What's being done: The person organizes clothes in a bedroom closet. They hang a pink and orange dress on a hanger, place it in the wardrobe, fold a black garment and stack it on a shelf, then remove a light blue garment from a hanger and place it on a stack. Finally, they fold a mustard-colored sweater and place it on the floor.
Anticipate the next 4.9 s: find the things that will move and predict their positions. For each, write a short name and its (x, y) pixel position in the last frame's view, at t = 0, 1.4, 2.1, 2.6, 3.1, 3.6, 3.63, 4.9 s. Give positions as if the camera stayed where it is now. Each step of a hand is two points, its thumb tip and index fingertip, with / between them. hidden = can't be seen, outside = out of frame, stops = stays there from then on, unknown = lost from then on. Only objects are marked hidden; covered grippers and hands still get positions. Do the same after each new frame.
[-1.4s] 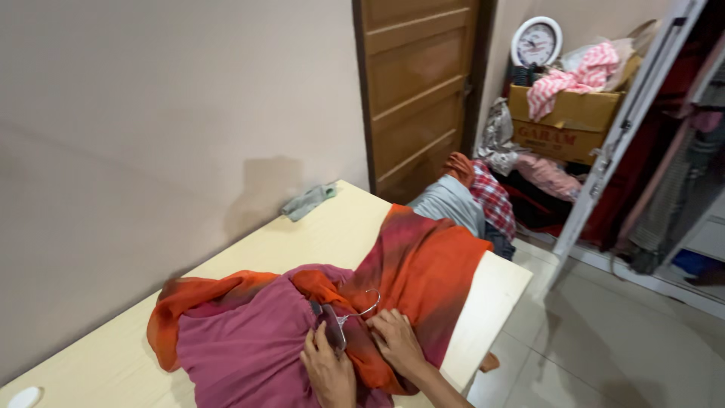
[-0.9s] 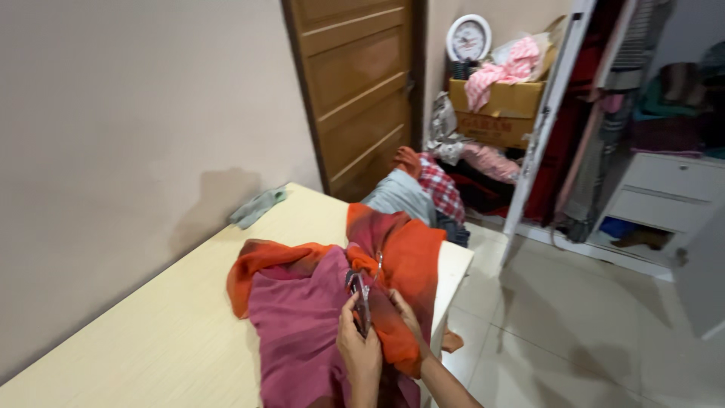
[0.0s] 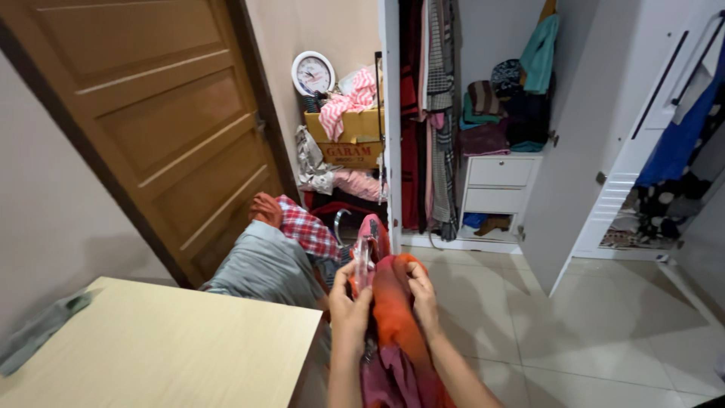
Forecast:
pink and orange dress on a clear hanger: (387, 329) (372, 228) (380, 209) (388, 203) (380, 206) (380, 202) (378, 202) (389, 187)
left hand: (369, 286)/(360, 260) (359, 174)/(359, 155) (352, 161)/(346, 158) (358, 154)/(351, 151) (345, 155)/(339, 152) (341, 150)/(335, 149) (339, 152)/(333, 152) (366, 160)/(365, 146)
right hand: (404, 271)/(393, 259) (384, 160)/(384, 158) (380, 138)/(378, 138) (380, 133)/(376, 131) (414, 148)/(408, 144) (386, 137)/(381, 135) (384, 139)/(380, 137) (375, 135)/(375, 121)

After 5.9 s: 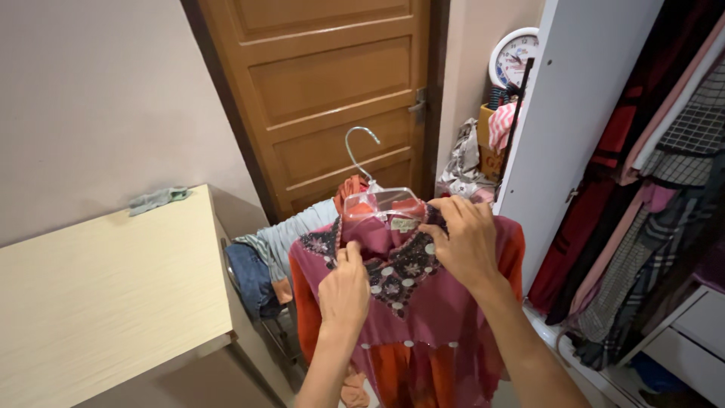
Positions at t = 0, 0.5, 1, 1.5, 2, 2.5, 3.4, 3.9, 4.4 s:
pink and orange dress on a clear hanger: (402, 323) (405, 329) (431, 309) (441, 286) (483, 280) (512, 383) outside outside hidden
left hand: (357, 268)/(352, 253) (348, 277)/(344, 260) (384, 325)/(343, 299) (357, 334)/(344, 326) outside/(368, 394) (339, 370)/(332, 368) outside outside unknown
right hand: (420, 225)/(432, 206) (433, 219)/(449, 200) (484, 171)/(505, 153) (547, 116)/(569, 99) (617, 84)/(660, 60) (634, 210)/(664, 190) outside outside unknown

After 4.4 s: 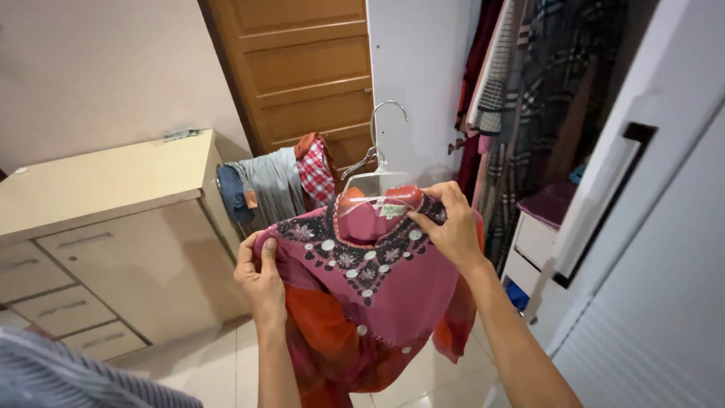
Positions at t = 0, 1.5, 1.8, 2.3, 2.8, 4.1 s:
pink and orange dress on a clear hanger: (368, 306) outside outside outside outside outside
left hand: (270, 238)/(268, 233) (525, 296)/(528, 286) (578, 301)/(579, 293) (691, 298)/(692, 291) outside outside
right hand: (409, 213)/(426, 191) outside outside outside outside outside

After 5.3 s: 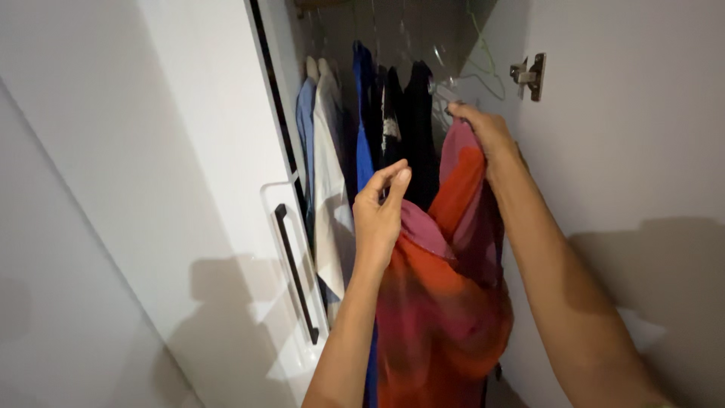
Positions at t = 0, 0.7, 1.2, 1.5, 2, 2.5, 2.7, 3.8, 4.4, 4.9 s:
pink and orange dress on a clear hanger: (442, 272) (420, 210) (399, 199) (391, 205) (385, 201) (379, 202) (382, 206) (397, 247) (407, 252) (423, 271)
left hand: (407, 172)/(405, 163) (402, 109)/(399, 101) (372, 113)/(374, 105) (367, 120)/(371, 112) (363, 133)/(369, 129) (353, 155)/(358, 152) (354, 169)/(359, 166) (428, 341)/(422, 347) outside outside
right hand: (456, 109)/(453, 117) (436, 61)/(430, 70) (385, 56)/(384, 64) (359, 72)/(358, 80) (378, 73)/(373, 82) (362, 58)/(359, 65) (357, 62)/(355, 71) (436, 349)/(424, 334) outside/(446, 401) outside

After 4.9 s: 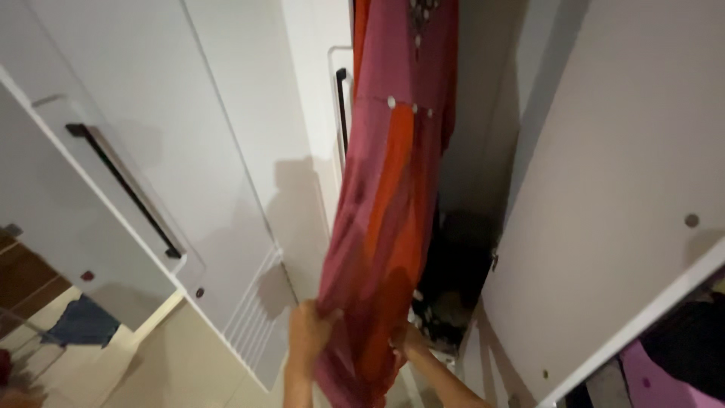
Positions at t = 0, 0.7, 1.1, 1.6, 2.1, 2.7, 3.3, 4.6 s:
pink and orange dress on a clear hanger: (385, 187) (379, 207) (384, 209) (381, 216) (383, 219) (389, 220) (404, 211) (426, 201)
left hand: (338, 308)/(320, 305) (303, 305)/(289, 307) (304, 316)/(295, 325) (304, 318)/(290, 325) (290, 331)/(289, 339) (289, 345)/(289, 334) (322, 351)/(316, 340) (419, 341)/(415, 328)
right hand: (390, 332)/(385, 322) (383, 363)/(375, 343) (384, 380)/(380, 369) (388, 385)/(382, 375) (400, 385)/(400, 376) (409, 374)/(411, 361) (403, 359)/(413, 343) (446, 364)/(454, 352)

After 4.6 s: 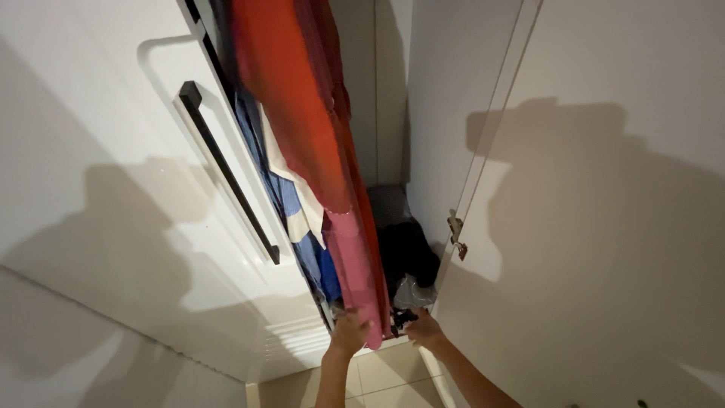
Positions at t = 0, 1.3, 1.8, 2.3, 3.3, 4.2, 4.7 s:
pink and orange dress on a clear hanger: (328, 170) (310, 174) (302, 176) (312, 171) (317, 177) stops
black garment with grey fabric: (408, 255) (408, 255) (408, 255) (380, 241) (327, 309) (332, 382) (296, 406)
left hand: (373, 320)/(364, 308) (363, 274)/(358, 246) (338, 276)/(348, 279) (336, 280)/(330, 268) (327, 330)/(335, 330) (306, 347)/(316, 358) (256, 341)/(264, 339)
right hand: (406, 327)/(408, 310) (368, 274)/(378, 248) (334, 296)/(332, 279) (397, 281)/(398, 269) (353, 346)/(353, 345) (401, 289)/(413, 288) (384, 266)/(399, 259)

